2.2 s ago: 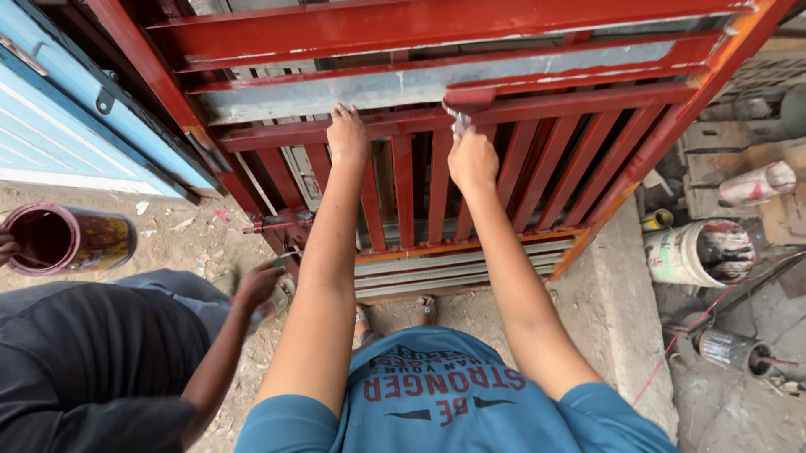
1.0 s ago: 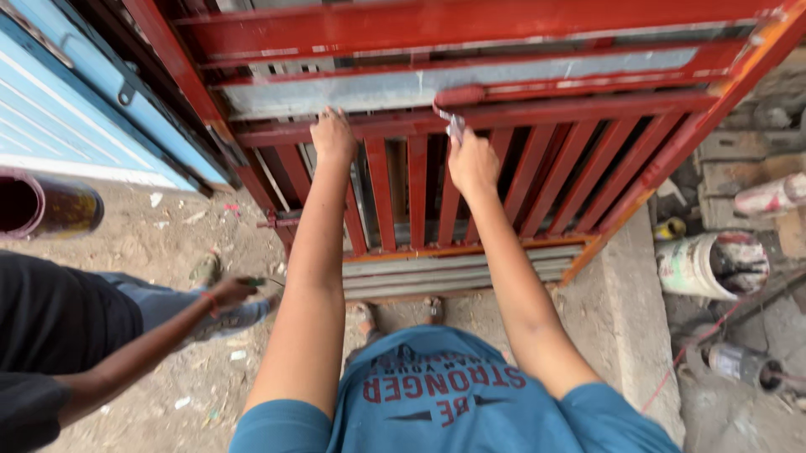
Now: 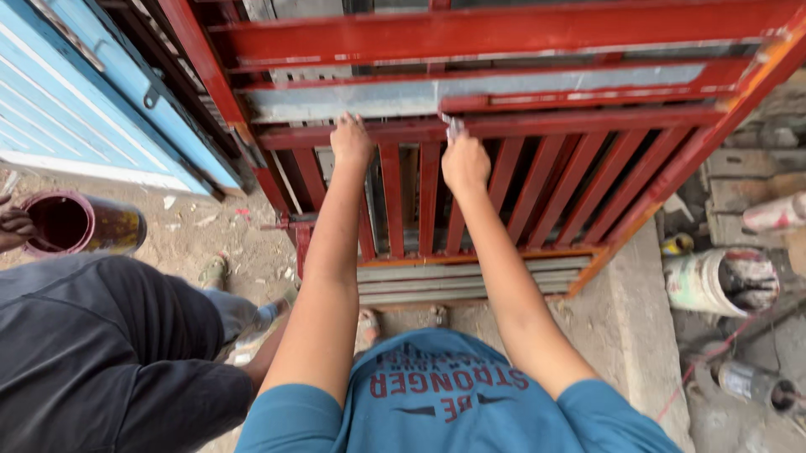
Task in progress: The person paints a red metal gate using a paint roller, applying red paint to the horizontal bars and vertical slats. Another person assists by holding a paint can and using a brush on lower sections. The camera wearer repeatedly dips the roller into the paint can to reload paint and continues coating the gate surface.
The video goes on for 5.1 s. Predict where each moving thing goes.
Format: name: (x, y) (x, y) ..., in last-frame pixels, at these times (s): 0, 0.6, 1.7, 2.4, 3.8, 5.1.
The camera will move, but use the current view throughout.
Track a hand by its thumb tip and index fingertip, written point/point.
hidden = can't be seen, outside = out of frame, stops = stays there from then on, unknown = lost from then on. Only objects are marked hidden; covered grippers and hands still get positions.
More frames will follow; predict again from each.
small red paint roller: (457, 120) (443, 119) (420, 123) (483, 186) (423, 130) (529, 193)
left hand: (361, 133)/(356, 102) (371, 135)/(359, 103) (380, 131)/(371, 98) (377, 128)/(365, 102) (326, 137)/(318, 98) (358, 133)/(339, 117)
right hand: (448, 135)/(461, 139) (431, 135)/(448, 134) (411, 133)/(424, 136) (494, 208)/(489, 199) (412, 136)/(424, 145) (517, 227)/(516, 221)

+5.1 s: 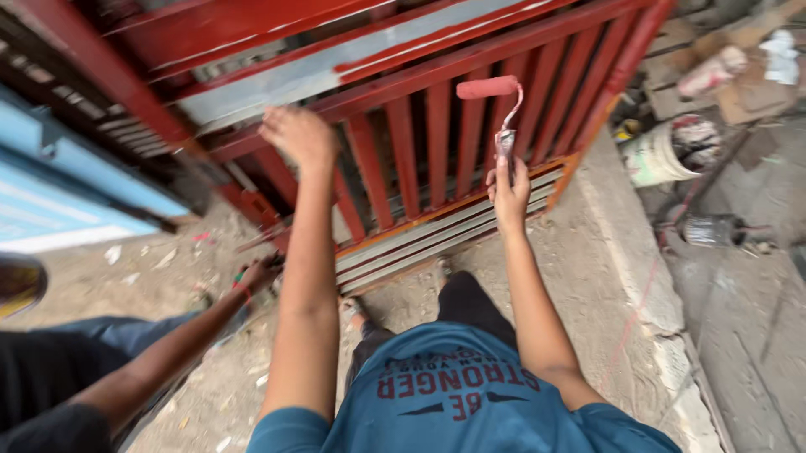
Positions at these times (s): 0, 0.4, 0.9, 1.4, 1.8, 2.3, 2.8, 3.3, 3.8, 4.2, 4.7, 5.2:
small red paint roller: (504, 122) (572, 66) outside outside outside outside outside outside outside outside outside outside
left hand: (307, 114)/(279, 102) (276, 136)/(243, 105) (257, 115)/(211, 108) (261, 103)/(231, 100) (505, 43)/(520, 6) (511, 66)/(523, 23) (559, 39)/outside (573, 35)/outside (557, 41)/(536, 10) (544, 55)/(520, 28) (545, 66)/(519, 44) (568, 58)/(543, 31)
right hand: (503, 160)/(498, 155) (569, 98)/(588, 83) (619, 15)/(630, 11) (627, 18)/(639, 15) (640, 4)/(639, 6) outside outside outside outside outside outside outside

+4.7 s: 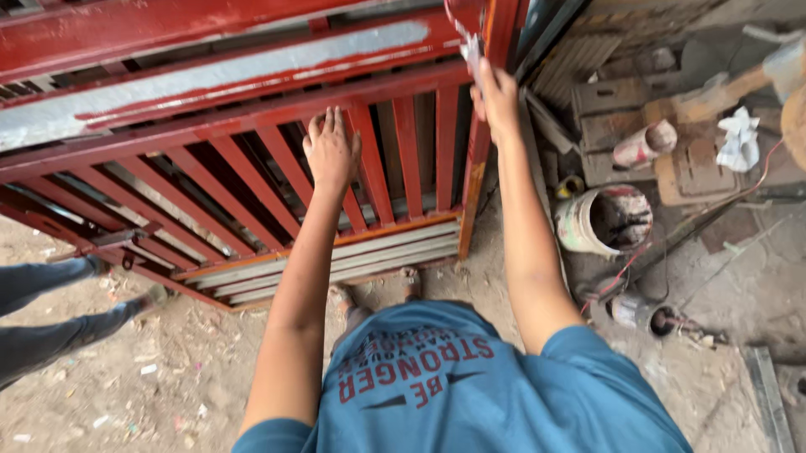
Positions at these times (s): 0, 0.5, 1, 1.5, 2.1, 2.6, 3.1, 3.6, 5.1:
small red paint roller: (470, 42) (456, 41) (451, 62) (438, 53) (422, 57) (417, 54) (399, 57) (386, 66) (383, 85)
left hand: (359, 129)/(333, 103) (378, 125)/(352, 94) (376, 125)/(350, 98) (349, 132)/(323, 108) (351, 128)/(324, 101) (339, 132)/(311, 107) (331, 136)/(302, 109) (304, 140)/(274, 115) (221, 184)/(189, 164)
right hand: (481, 60)/(463, 69) (463, 51)/(455, 60) (456, 82)/(449, 82) (439, 68)/(436, 59) (422, 75)/(422, 65) (419, 77)/(420, 69) (401, 81)/(399, 76) (388, 89)/(391, 77) (388, 100)/(387, 96)

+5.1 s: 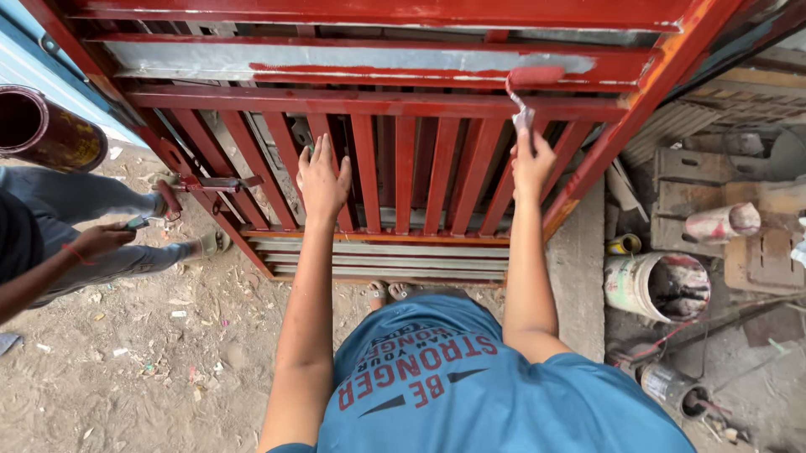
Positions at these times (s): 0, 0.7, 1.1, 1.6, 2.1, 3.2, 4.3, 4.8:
small red paint roller: (524, 107) (491, 90) (484, 86) (470, 84) (465, 87) (442, 81) (423, 83) (415, 80)
left hand: (346, 160)/(324, 135) (363, 153)/(340, 126) (373, 143)/(353, 113) (357, 148)/(335, 119) (361, 156)/(338, 128) (360, 150)/(339, 122) (303, 158)/(281, 132) (271, 161)/(244, 140)
right hand: (525, 122)/(521, 118) (489, 110)/(495, 100) (479, 109)/(481, 102) (468, 107)/(469, 98) (462, 105)/(463, 95) (443, 102)/(446, 94) (420, 105)/(422, 97) (412, 98)/(415, 91)

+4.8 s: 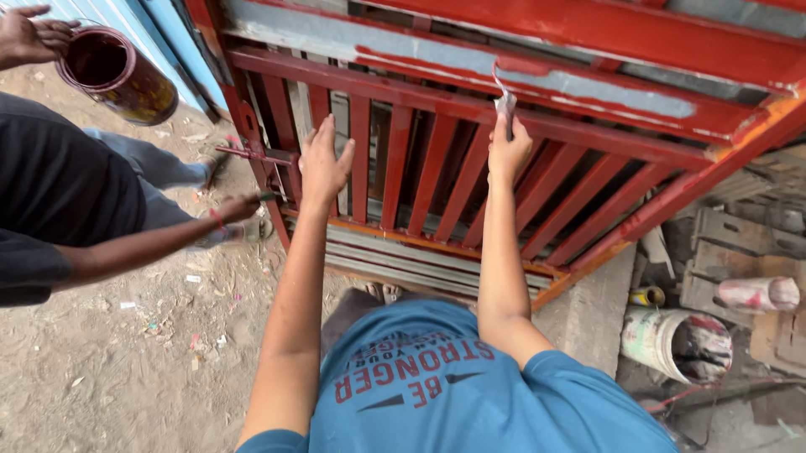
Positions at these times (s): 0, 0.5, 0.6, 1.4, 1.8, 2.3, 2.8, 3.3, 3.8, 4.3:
small red paint roller: (508, 93) (503, 92) (496, 95) (481, 89) (502, 51) (465, 86) (465, 85) (460, 89) (442, 81) (435, 74)
left hand: (351, 144)/(329, 117) (354, 131)/(333, 106) (351, 129)/(329, 104) (323, 112)/(301, 84) (313, 105)/(291, 74) (308, 107)/(291, 77) (293, 98)/(272, 69) (310, 101)/(291, 70) (308, 102)/(291, 73) (290, 103)/(274, 71)
right hand: (501, 110)/(502, 104) (500, 112)/(501, 105) (491, 115)/(491, 109) (476, 113)/(477, 113) (491, 92)/(496, 79) (460, 109)/(468, 106) (459, 110)/(462, 105) (451, 110)/(458, 104) (435, 101)/(441, 95) (430, 95)/(436, 95)

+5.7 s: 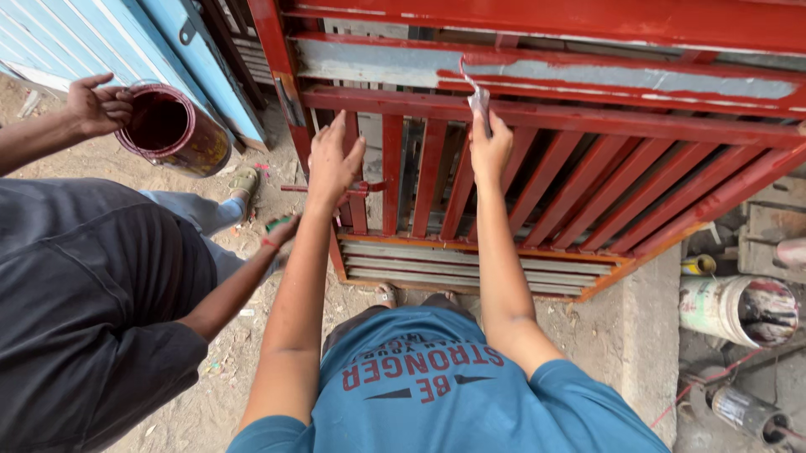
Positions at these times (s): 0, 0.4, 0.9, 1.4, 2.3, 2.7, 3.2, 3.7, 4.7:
small red paint roller: (480, 89) (467, 88) (455, 90) (455, 91) (450, 97) (472, 122) (522, 123) (522, 109) (512, 100)
left hand: (363, 140)/(341, 111) (368, 139)/(348, 107) (385, 136)/(371, 104) (390, 98)/(387, 66) (401, 77)/(397, 76) (388, 69)/(386, 61) (394, 87)/(389, 90) (387, 107)/(379, 68) (389, 102)/(382, 65)
right hand: (476, 111)/(482, 103) (469, 108)/(471, 101) (450, 104)/(462, 99) (445, 106)/(452, 105) (445, 100)/(448, 105) (456, 145)/(481, 134) (528, 149)/(514, 147) (518, 121)/(507, 125) (500, 112)/(509, 121)

